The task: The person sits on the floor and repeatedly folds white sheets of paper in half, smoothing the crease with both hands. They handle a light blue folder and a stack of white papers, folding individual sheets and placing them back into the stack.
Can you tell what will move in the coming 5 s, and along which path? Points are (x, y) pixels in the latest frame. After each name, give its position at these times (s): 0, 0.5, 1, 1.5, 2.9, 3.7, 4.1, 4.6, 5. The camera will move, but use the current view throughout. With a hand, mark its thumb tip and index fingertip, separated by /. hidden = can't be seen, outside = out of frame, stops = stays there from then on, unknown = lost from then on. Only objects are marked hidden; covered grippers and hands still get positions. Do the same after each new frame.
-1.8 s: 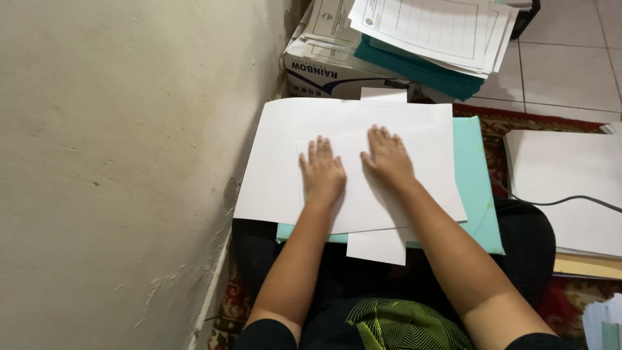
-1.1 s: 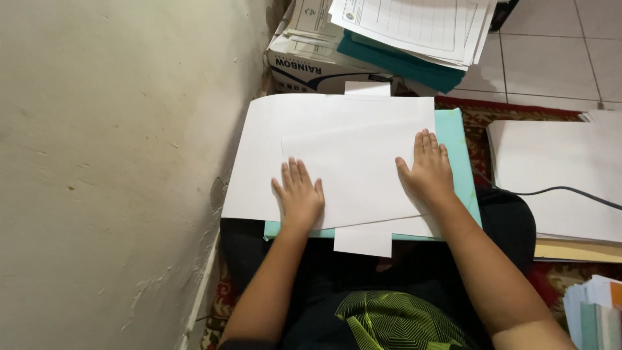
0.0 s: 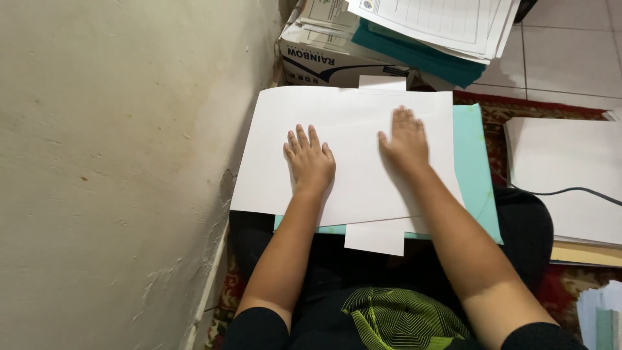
left hand: (324, 146)/(311, 129) (366, 191)/(350, 166) (321, 145)/(298, 131) (321, 145)/(299, 131) (364, 183)/(356, 159) (331, 146)/(317, 129) (329, 148)/(316, 129) (364, 181)/(360, 158) (332, 152)/(325, 134)
right hand: (379, 135)/(396, 114) (408, 148)/(429, 129) (410, 148)/(430, 128) unknown

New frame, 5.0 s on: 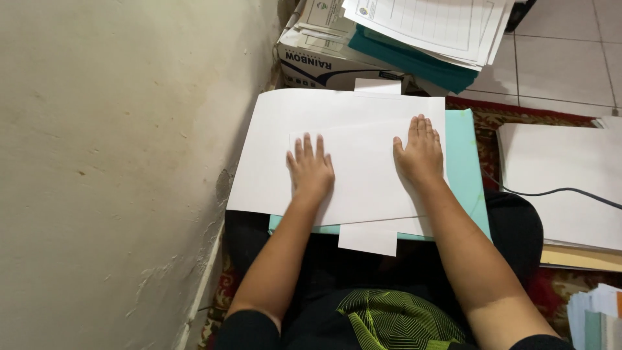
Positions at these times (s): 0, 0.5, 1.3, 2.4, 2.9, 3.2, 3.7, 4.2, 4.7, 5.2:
left hand: (326, 155)/(320, 137) (318, 139)/(306, 124) (316, 142)/(306, 126) (336, 151)/(322, 132) (321, 144)/(310, 127) (319, 144)/(309, 128) (321, 145)/(310, 128) (358, 207)/(350, 181) (361, 213)/(349, 186) (364, 236)/(355, 190)
right hand: (396, 138)/(415, 122) (411, 165)/(434, 148) (363, 140)/(375, 120) (413, 161)/(433, 143) (334, 162)/(346, 136) (337, 146)/(349, 122) (413, 174)/(435, 153) (413, 209)/(442, 191) (448, 191)/(455, 170) (460, 182)/(460, 171)

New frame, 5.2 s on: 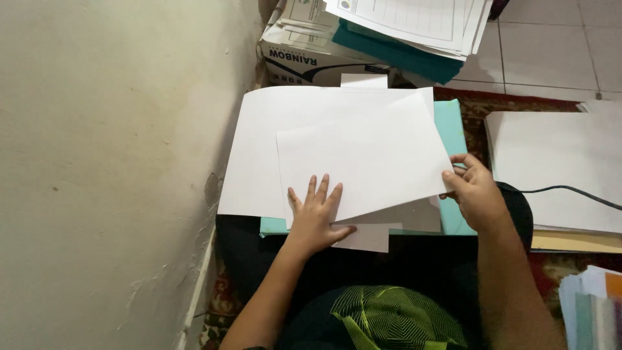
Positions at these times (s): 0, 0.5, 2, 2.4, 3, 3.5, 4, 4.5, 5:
white paper folder with printed cover: (362, 160) (287, 103) (436, 41) stops
white paper folder with flaps: (316, 146) (316, 146) (316, 146) (316, 146) (344, 153) stops
left hand: (353, 232)/(342, 186) (299, 193)/(295, 171) (355, 217)/(353, 205) (349, 238)/(354, 233) (368, 210)/(366, 206) (363, 203)/(363, 196) (361, 195)/(360, 172) stops
right hand: (445, 172)/(444, 162) (382, 204)/(366, 197) (439, 68)/(457, 51) (411, 221)/(407, 199) (398, 202)/(400, 208) (395, 195)/(402, 197) (386, 196)/(391, 178) (378, 192)/(382, 167) (379, 190)/(382, 165)

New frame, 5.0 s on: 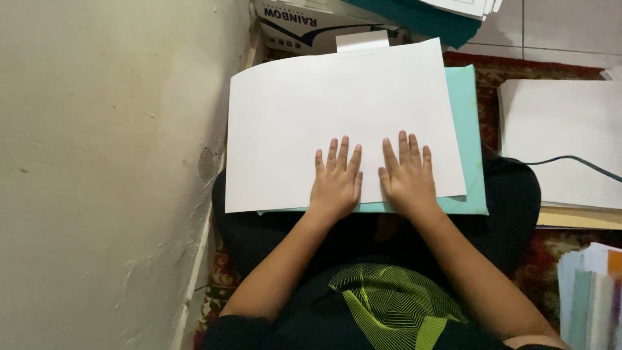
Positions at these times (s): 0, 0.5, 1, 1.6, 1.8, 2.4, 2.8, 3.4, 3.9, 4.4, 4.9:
white paper folder with flaps: (342, 127) (342, 127) (342, 127) (324, 138) (315, 138) (309, 141) (310, 137) (315, 142) (312, 146) (345, 137) (383, 135)
left hand: (361, 173)/(360, 147) (365, 174)/(364, 148) (390, 166)/(383, 140) (384, 213)/(399, 182) (377, 209)/(394, 184) (375, 206)/(392, 187) (376, 211)/(395, 193) (374, 222)/(392, 203) (370, 228)/(387, 211) (382, 239)/(407, 233) (294, 139)/(297, 148)
right hand: (380, 168)/(384, 142) (378, 163)/(387, 137) (428, 167)/(441, 146) (419, 188)/(425, 163) (419, 183)/(408, 169) (401, 156)/(401, 131) (393, 162)/(399, 136) (390, 173)/(400, 145) (396, 109)/(408, 87) (465, 108)/(465, 94) (482, 105)/(477, 92)

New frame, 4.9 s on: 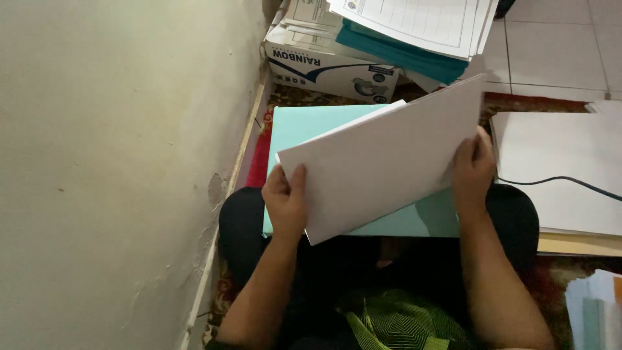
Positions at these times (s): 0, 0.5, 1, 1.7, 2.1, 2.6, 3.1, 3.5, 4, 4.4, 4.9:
white paper folder with flaps: (381, 162) (366, 168) stops
left hand: (299, 165)/(302, 174) (321, 154)/(310, 139) (339, 154)/(324, 136) (321, 153)/(302, 136) (325, 153)/(305, 135) (331, 174)/(314, 153) (332, 163)/(305, 144) (341, 151)/(327, 130) (332, 198)/(316, 173) (345, 153)/(333, 131) (315, 155)/(304, 137)
right hand: (471, 135)/(466, 124) (417, 163)/(426, 153) (395, 157)/(413, 137) (390, 133)/(410, 112) (335, 159)/(343, 134) (394, 142)/(417, 122) (395, 153)/(420, 133) (350, 142)/(364, 119) (406, 172)/(429, 151) (348, 168)/(358, 142) (385, 136)/(403, 116)

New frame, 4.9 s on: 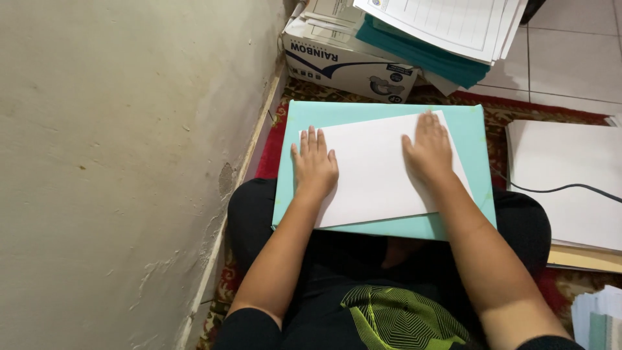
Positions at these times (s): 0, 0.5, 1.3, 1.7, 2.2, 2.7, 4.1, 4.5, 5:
white paper folder with flaps: (382, 169) (382, 169) (382, 169) (382, 169) (382, 169) (382, 169) (375, 179) (364, 161) (373, 131)
left hand: (331, 152)/(321, 133) (329, 157)/(315, 138) (329, 158)/(319, 138) (384, 137)/(375, 119) (352, 159)/(345, 137) (356, 200)/(341, 173) (361, 238)/(345, 196) (330, 208)/(340, 188) (366, 182)/(363, 177)
right hand: (402, 137)/(421, 118) (407, 164)/(433, 143) (418, 150)/(435, 129) (426, 184)/(447, 162) (428, 183)/(449, 160) (343, 167)/(346, 141) (457, 185)/(449, 183) (456, 180)/(446, 180) (433, 181)/(449, 158)

